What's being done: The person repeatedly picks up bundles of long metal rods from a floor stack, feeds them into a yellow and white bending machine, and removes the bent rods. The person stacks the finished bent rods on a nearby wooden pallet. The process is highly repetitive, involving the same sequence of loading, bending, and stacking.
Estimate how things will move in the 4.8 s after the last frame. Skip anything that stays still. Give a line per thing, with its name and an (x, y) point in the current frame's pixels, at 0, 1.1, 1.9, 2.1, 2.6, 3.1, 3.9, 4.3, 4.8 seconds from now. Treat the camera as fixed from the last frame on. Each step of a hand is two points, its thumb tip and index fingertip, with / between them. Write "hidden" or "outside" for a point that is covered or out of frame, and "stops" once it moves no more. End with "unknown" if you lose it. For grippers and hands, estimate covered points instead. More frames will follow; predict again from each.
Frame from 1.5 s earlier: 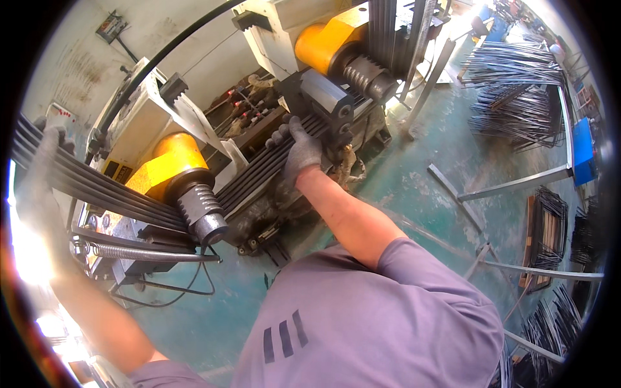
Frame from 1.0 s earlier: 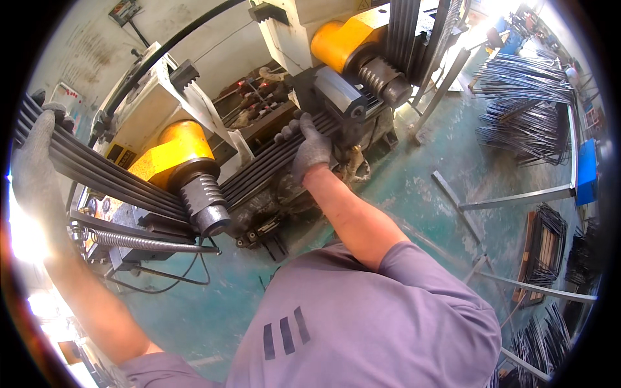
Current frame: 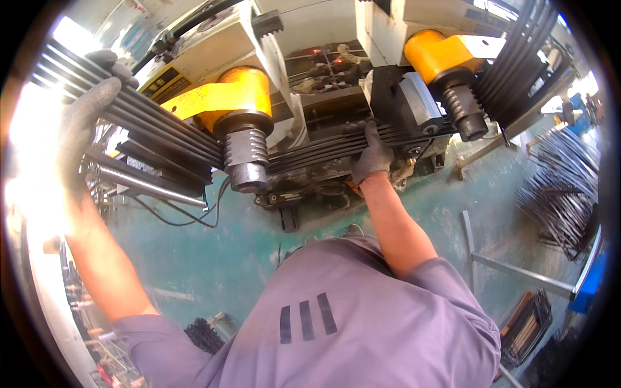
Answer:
bundle of dark metal rods: (333, 148) (300, 233) (295, 354) (273, 372) outside hidden hidden hidden hidden
left hand: (112, 79)/(116, 55) (93, 183)/(88, 161) outside outside outside outside outside outside outside/(241, 387)
right hand: (370, 122)/(366, 123) (386, 164)/(376, 162) (230, 283)/(236, 279) (214, 382)/(219, 373) unknown

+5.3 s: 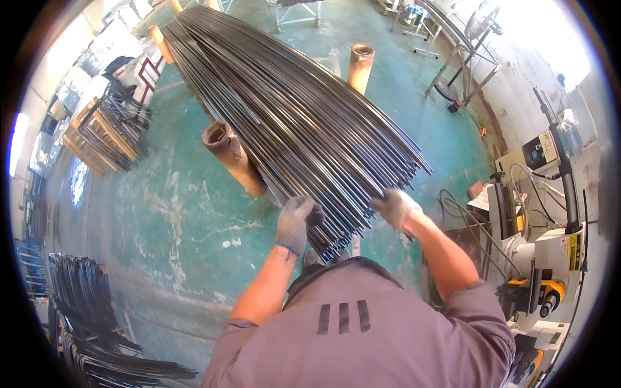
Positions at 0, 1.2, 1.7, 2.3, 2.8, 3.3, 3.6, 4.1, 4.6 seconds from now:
bundle of dark metal rods: (320, 136) (462, 308) (512, 315) (526, 306) (531, 322) (531, 321) (527, 323) (524, 321) (519, 301)
left hand: (308, 199)/(312, 199) (465, 203)/(466, 202) (514, 175)/(514, 178) (521, 177)/(522, 186) (524, 200)/(524, 206) (523, 190)/(523, 195) (527, 206)/(526, 211) (528, 217)/(527, 222) (511, 160)/(513, 165)
right hand: (373, 205)/(386, 207) (451, 351)/(453, 347) (495, 360)/(494, 356) (515, 340)/(512, 337) (519, 327)/(515, 326) (518, 341)/(514, 341) (516, 348)/(512, 346) (518, 330)/(514, 330) (509, 355)/(502, 354)

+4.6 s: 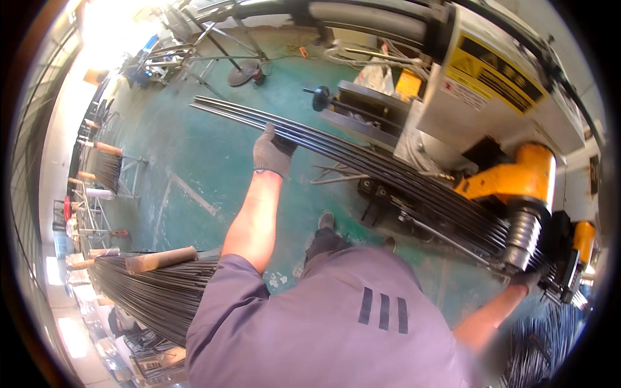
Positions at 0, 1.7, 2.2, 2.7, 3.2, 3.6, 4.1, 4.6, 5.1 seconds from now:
bundle of dark metal rods: (485, 223) (504, 253) (527, 248) (527, 248) (529, 244) (527, 244) (535, 257) (552, 278) (547, 272)
left hand: (268, 124)/(280, 120) (370, 226)/(374, 218) (376, 216)/(380, 210) (372, 208)/(375, 201) (370, 172)/(369, 160) (369, 151)/(369, 142) (340, 110)/(355, 104) outside unknown
right hand: (543, 259)/(536, 255) (470, 274)/(466, 278) (434, 308)/(429, 314) (470, 289)/(465, 289) (545, 251)/(545, 239) (550, 241)/(547, 240) stops

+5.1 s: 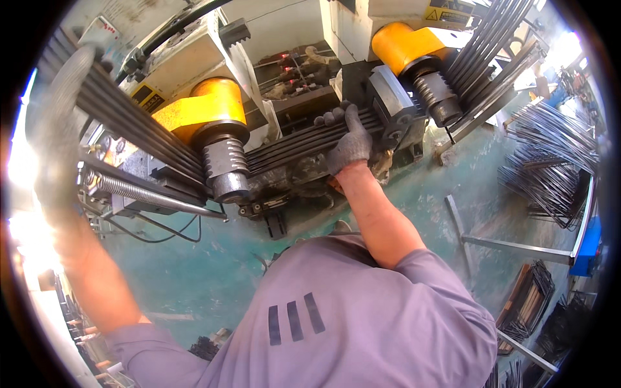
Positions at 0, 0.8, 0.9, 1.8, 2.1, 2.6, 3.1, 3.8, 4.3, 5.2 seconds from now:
bundle of dark metal rods: (306, 144) (294, 147) (293, 146) (296, 148) (301, 151) (300, 150) (300, 154) (332, 306) outside outside
left hand: (68, 76)/(88, 48) (67, 37)/(78, 35) (69, 39)/(79, 37) (64, 71)/(76, 67) (84, 95)/(95, 91) (85, 99)/(95, 99) (86, 105)/(84, 86) outside outside outside
right hand: (353, 106)/(344, 105) (352, 106)/(344, 105) (352, 106)/(344, 105) (344, 116)/(340, 116) (343, 123)/(343, 119) (340, 127)/(339, 123) (342, 125)/(339, 121) (350, 201)/(343, 194) (183, 335)/(182, 329) unknown

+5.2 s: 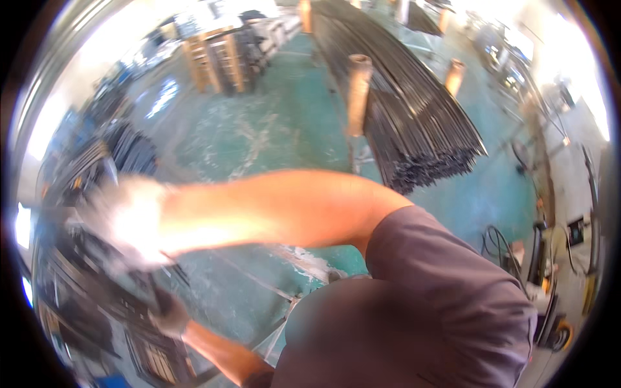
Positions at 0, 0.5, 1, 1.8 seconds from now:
left hand: (148, 305)/(146, 294) (251, 218)/(255, 217) (352, 143)/(352, 145) (383, 133)/(385, 136)
right hand: (140, 268)/(102, 234) (445, 131)/(460, 122) (438, 145)/(444, 146) (435, 149)/(442, 158)

